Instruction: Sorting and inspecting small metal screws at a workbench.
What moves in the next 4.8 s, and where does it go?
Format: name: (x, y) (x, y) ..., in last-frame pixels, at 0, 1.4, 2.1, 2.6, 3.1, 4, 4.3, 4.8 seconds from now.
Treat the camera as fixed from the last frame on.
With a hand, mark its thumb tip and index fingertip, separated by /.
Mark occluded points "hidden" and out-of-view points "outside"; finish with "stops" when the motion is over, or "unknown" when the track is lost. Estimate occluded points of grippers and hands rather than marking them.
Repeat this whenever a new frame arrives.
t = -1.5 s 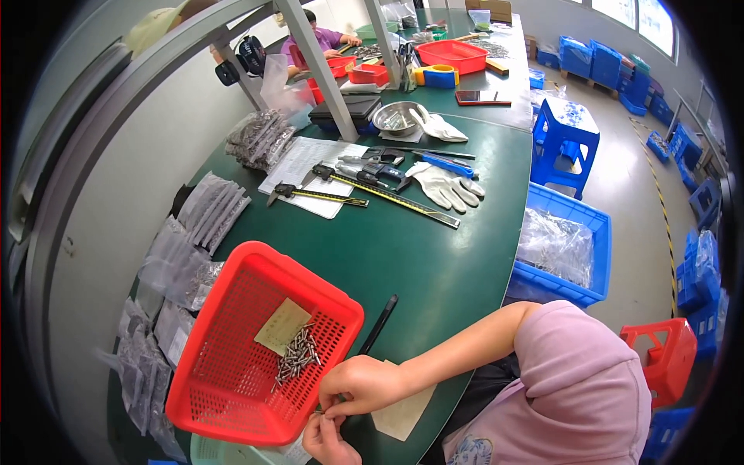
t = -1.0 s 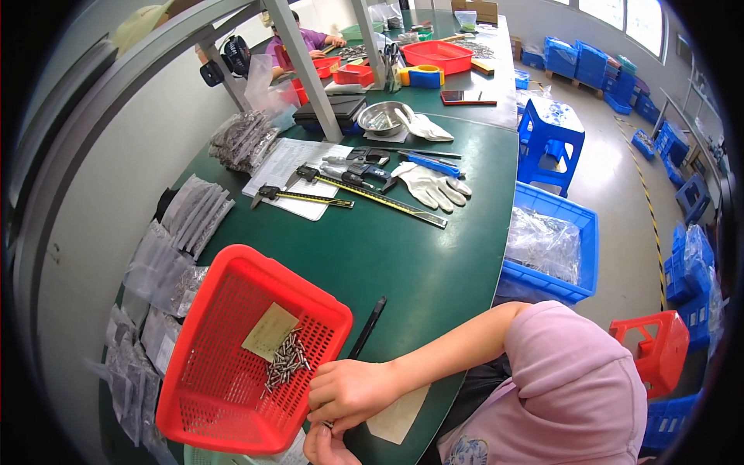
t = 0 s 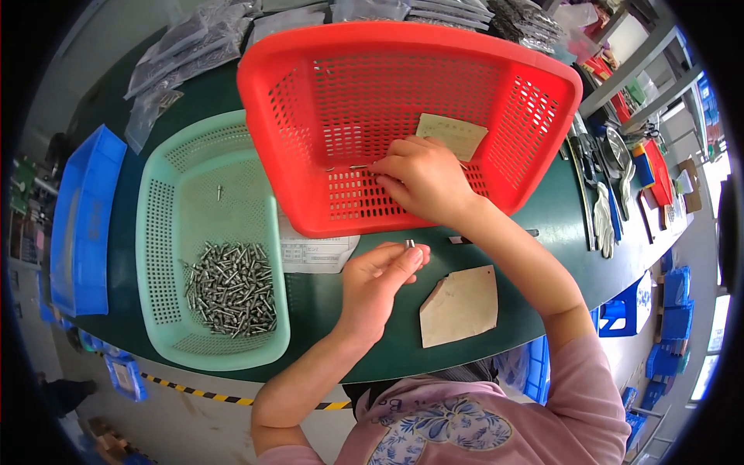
bunch of small metal screws: (410, 243) (424, 273) (436, 286) (443, 286) (436, 309) (433, 308) (419, 286) (419, 280)
left hand: (413, 252)/(424, 250) (417, 276)/(432, 276) (404, 274)/(441, 278) (406, 281)/(410, 255) (427, 302)/(447, 288) (424, 300)/(443, 286) (430, 297)/(433, 279) (428, 294)/(434, 276)
right hand: (383, 181)/(377, 169) (425, 292)/(427, 254) (427, 301)/(431, 263) (429, 300)/(435, 264) (425, 329)/(415, 289) (425, 329)/(414, 288) (422, 320)/(414, 293) (424, 315)/(416, 296)

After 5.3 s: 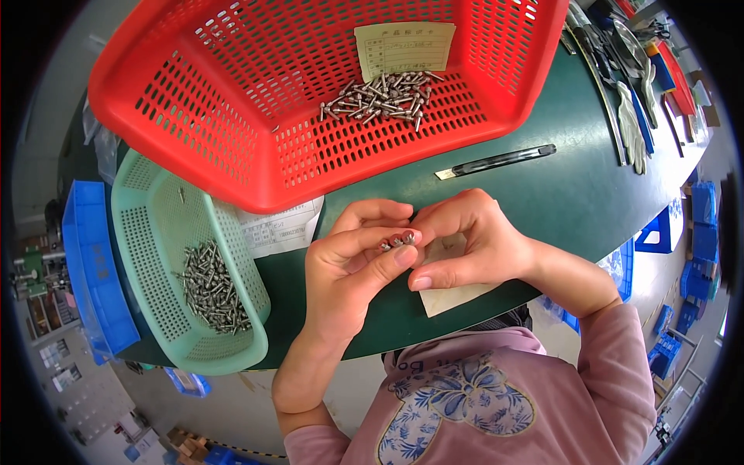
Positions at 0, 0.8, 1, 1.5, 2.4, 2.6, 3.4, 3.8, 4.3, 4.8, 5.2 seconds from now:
bunch of small metal screws: (398, 242) (428, 265) (433, 255) (422, 258) (442, 278) (441, 277) (193, 321) hidden hidden hidden hidden
bunch of small metal screws: hidden hidden hidden hidden hidden hidden hidden hidden (389, 190) (415, 196) (405, 189)
left hand: (409, 256)/(413, 232) (413, 252)/(431, 227) (382, 237)/(381, 207) (420, 275)/(438, 263) (426, 257)/(437, 240) (423, 257)/(436, 240) (194, 316)/(182, 299) (348, 245)/(329, 210) (358, 179)/(389, 166) (395, 181)/(415, 178) (387, 175)/(408, 175)
right hand: (412, 285)/(402, 262) (416, 286)/(402, 242) (416, 268)/(416, 226) (416, 263)/(405, 227) (421, 242)/(405, 183) unknown

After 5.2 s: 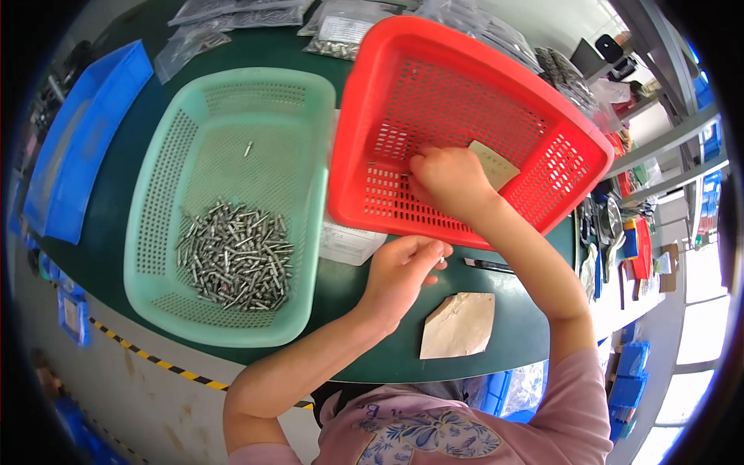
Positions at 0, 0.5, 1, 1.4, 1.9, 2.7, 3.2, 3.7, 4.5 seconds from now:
bunch of small metal screws: (442, 259) hidden hidden hidden (431, 279) (389, 270) (397, 275) (439, 287) (447, 311)
left hand: (438, 243)/(445, 251) (446, 241)/(445, 244) (420, 232)/(425, 231) (434, 259)/(436, 251) (426, 280)/(429, 273) (384, 249)/(387, 230) (393, 258)/(396, 239) (427, 277)/(437, 285) (435, 300)/(462, 288)
right hand: (416, 181)/(426, 175) (423, 178)/(433, 171) (428, 198)/(433, 194) (440, 274)/(447, 263) (426, 291)/(445, 283) (400, 280)/(419, 254) (406, 278)/(420, 254) (428, 300)/(440, 267) (432, 325)/(437, 292)

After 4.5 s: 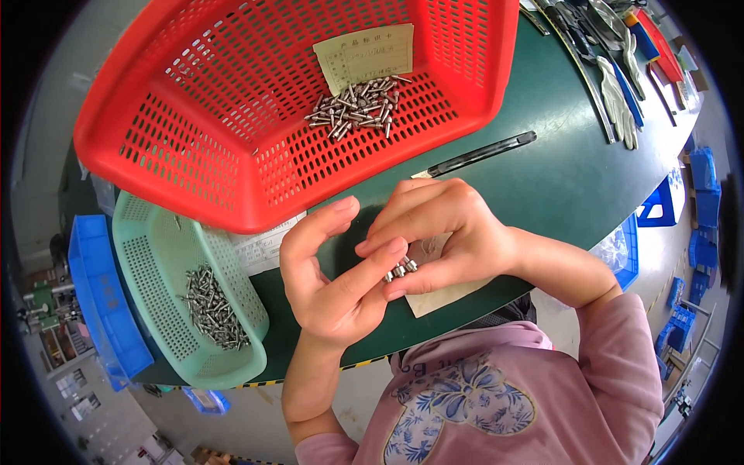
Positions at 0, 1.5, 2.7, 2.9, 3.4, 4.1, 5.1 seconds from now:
bunch of small metal screws: (401, 270) (376, 247) (399, 256) (393, 257) (401, 268) (396, 267) hidden
left hand: (389, 257)/(397, 241) (390, 261)/(394, 237) (401, 268)/(414, 245) (399, 266)/(414, 250) (405, 265)/(418, 244) (376, 249)/(377, 238) (360, 205)/(352, 193)
right hand: (392, 294)/(376, 255) (386, 290)/(383, 264) (393, 255)/(378, 225) (394, 257)/(373, 229) (395, 252)/(372, 206) (397, 229)/(368, 189) (394, 134)/(403, 119)

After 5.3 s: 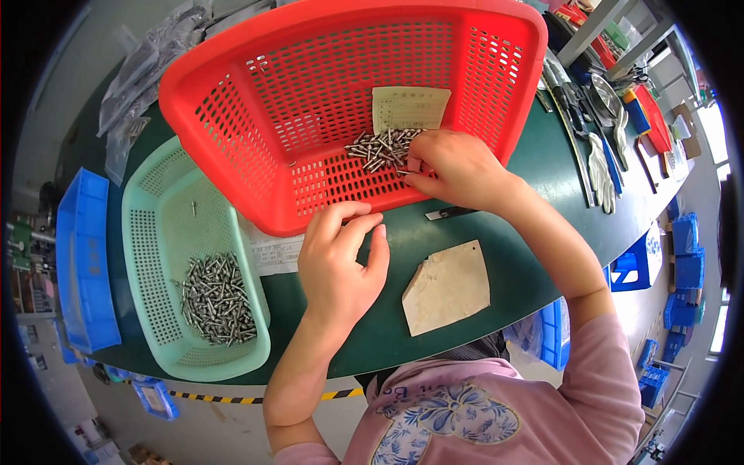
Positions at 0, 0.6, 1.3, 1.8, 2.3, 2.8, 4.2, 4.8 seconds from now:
bunch of small metal screws: (408, 172) (416, 169) (413, 205) (408, 240) (372, 213) (382, 223) (412, 290) (410, 288)
left hand: (378, 230)/(375, 219) (378, 230)/(375, 221) (380, 225)/(391, 211) (396, 235)/(417, 237) (374, 218)/(386, 210) (380, 226)/(388, 221) (410, 283)/(419, 266) (405, 280)/(418, 264)
right hand: (415, 175)/(422, 164) (424, 171)/(425, 158) (402, 236)/(399, 217) (404, 255)/(399, 222) (408, 161)/(411, 155) (405, 236)/(415, 227) (403, 311)/(385, 276) (401, 311)/(384, 277)

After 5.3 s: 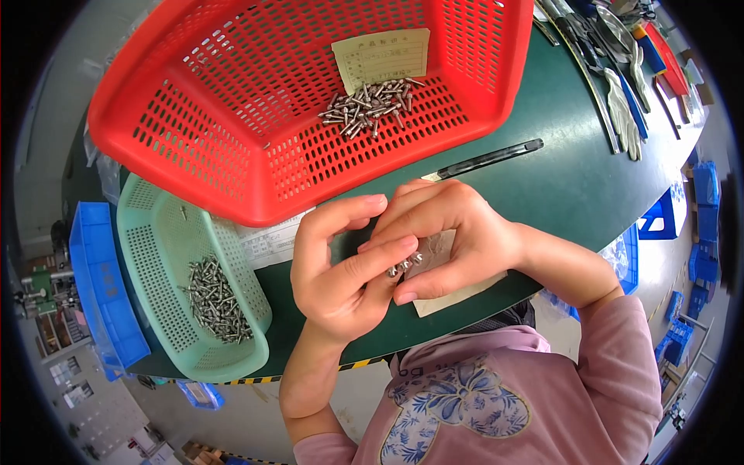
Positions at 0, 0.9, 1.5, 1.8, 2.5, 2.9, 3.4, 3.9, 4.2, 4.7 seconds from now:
bunch of small metal screws: (405, 265) (382, 236) (398, 249) (410, 248) (406, 254) (419, 269) (429, 272) hidden hidden hidden
left hand: (398, 255)/(410, 238) (392, 254)/(396, 229) (401, 254)/(402, 228) (391, 246)/(400, 214) (410, 265)/(423, 252) (413, 255)/(422, 237) (414, 252)/(424, 239) (206, 305)/(193, 292) (210, 302)/(185, 282) (319, 247)/(313, 218)
right hand: (401, 294)/(382, 259) (403, 285)/(396, 267) (399, 284)/(388, 261) (398, 276)/(386, 241) (400, 250)/(378, 217) (406, 244)/(377, 186) (405, 241)/(373, 182) (609, 281)/(609, 252) (665, 340)/(655, 315) (690, 345)/(674, 333)

